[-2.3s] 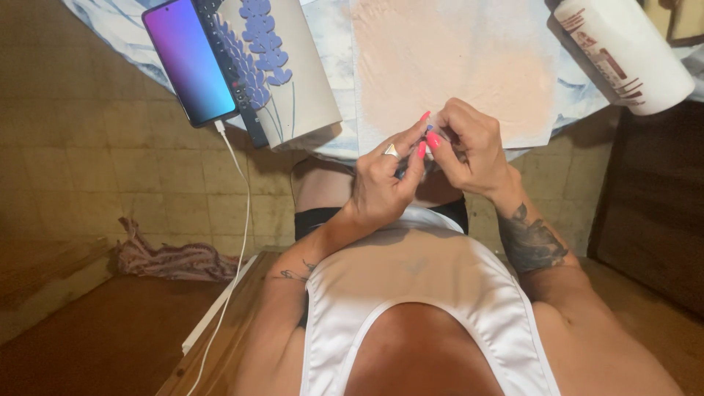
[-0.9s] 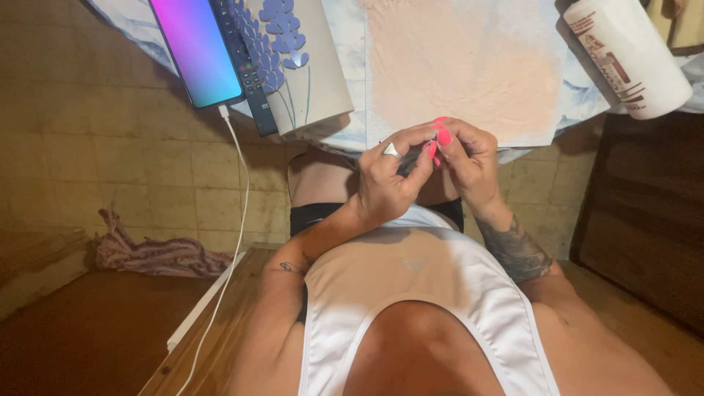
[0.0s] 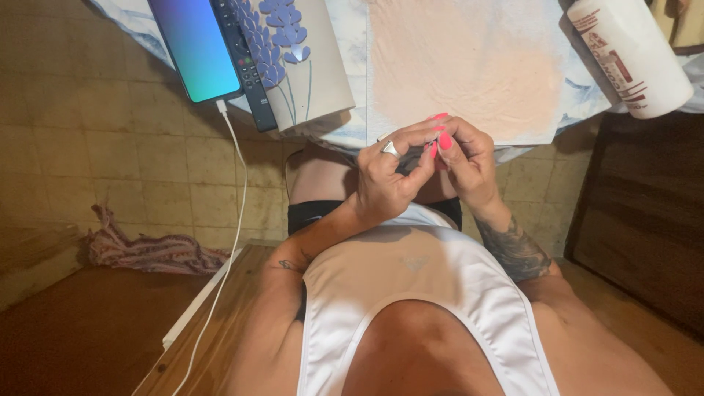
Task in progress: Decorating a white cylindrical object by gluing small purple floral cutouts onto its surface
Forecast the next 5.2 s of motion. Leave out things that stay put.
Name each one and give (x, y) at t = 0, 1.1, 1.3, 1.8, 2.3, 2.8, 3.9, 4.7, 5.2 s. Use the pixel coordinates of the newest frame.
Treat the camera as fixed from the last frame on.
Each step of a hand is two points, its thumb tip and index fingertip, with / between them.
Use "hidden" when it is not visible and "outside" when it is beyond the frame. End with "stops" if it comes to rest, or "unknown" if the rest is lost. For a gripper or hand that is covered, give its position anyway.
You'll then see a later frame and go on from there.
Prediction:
small purple petal cutout: (436, 141) (434, 137) (433, 138) hidden hidden hidden hidden (459, 120) (460, 120)
left hand: (434, 145)/(440, 133) (428, 146)/(432, 135) (426, 146)/(430, 135) (418, 154)/(423, 136) (439, 161)/(434, 128) (434, 165)/(434, 128) (430, 162)/(432, 126) (444, 146)/(457, 118) (444, 141)/(455, 114)
right hand: (442, 137)/(433, 152) (437, 131)/(426, 150) (435, 130)/(425, 152) (447, 112)/(453, 133) (420, 19)/(444, 34) (415, 3)/(431, 11) unknown

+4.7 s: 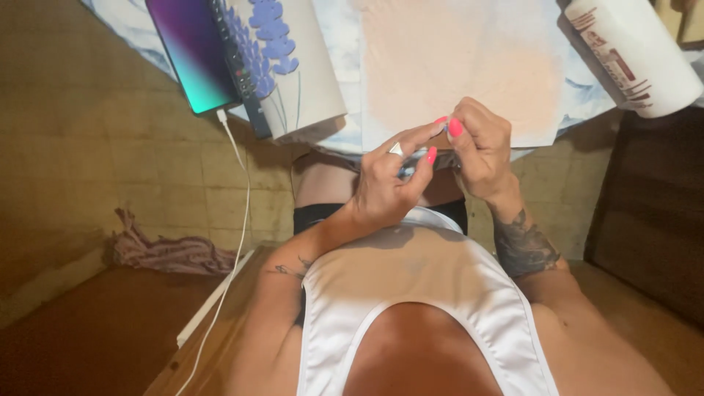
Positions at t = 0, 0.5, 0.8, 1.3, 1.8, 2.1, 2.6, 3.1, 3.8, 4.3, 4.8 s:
white glue bottle with brown nozzle: (635, 53) (635, 53) (635, 53) (635, 53) (635, 53) (635, 53) (623, 15) (643, 104) (642, 105) (639, 103) (651, 104)
small purple petal cutout: (445, 126) (446, 127) (446, 123) (453, 143) (455, 153) (458, 155) hidden hidden (438, 144) stops
left hand: (430, 152)/(441, 125) (430, 148)/(440, 121) (433, 147)/(443, 120) (447, 152)/(453, 143) (449, 157)/(455, 152) (452, 160)/(458, 155) (444, 149)/(439, 138) (427, 143)/(426, 145) (420, 133)/(419, 151) (431, 137)/(425, 147) (425, 137)/(422, 147)
right hand: (452, 124)/(454, 143) (458, 126)/(446, 139) (451, 128)/(450, 139) (464, 132)/(468, 136) (461, 143)/(464, 142) (470, 153)/(469, 135) (598, 59)/outside (643, 91)/(676, 88) (626, 111)/(639, 109) (623, 112)/(631, 112) (628, 116)/(640, 110)

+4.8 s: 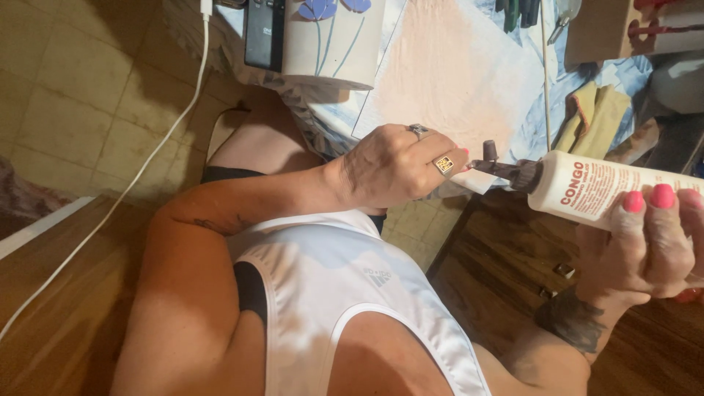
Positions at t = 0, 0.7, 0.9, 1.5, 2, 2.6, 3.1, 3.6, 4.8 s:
white glue bottle with brown nozzle: (614, 196) (617, 162) (591, 113) (546, 128) stops
small purple petal cutout: (469, 165) (468, 174) (451, 161) (413, 131) (414, 128) (417, 135) (418, 138) (401, 42) outside
left hand: (462, 153)/(450, 161) (464, 178)/(464, 169) (453, 182)/(451, 183) (407, 126)/(414, 134) (405, 127)/(402, 136) (405, 137)/(409, 139) (408, 139)/(414, 139) (353, 158)/(373, 143) (313, 20)/outside
right hand: (611, 199)/(628, 199) (585, 140)/(650, 155) (558, 121)/(615, 123) (423, 144)/(432, 136) (420, 121)/(429, 125) (421, 128)/(429, 136) (421, 133)/(431, 140) (407, 35)/(423, 33) outside

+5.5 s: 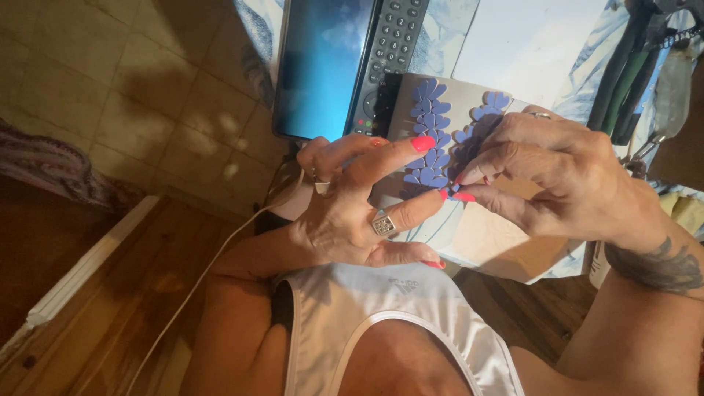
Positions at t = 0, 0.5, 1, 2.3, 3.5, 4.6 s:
left hand: (439, 270)/(441, 198) (442, 268)/(440, 197) (451, 268)/(448, 197) stops
right hand: (463, 197)/(467, 178) (469, 199)/(470, 177) (507, 180)/(506, 171) (514, 181)/(492, 178) (495, 193)/(481, 183) (504, 183)/(489, 173)

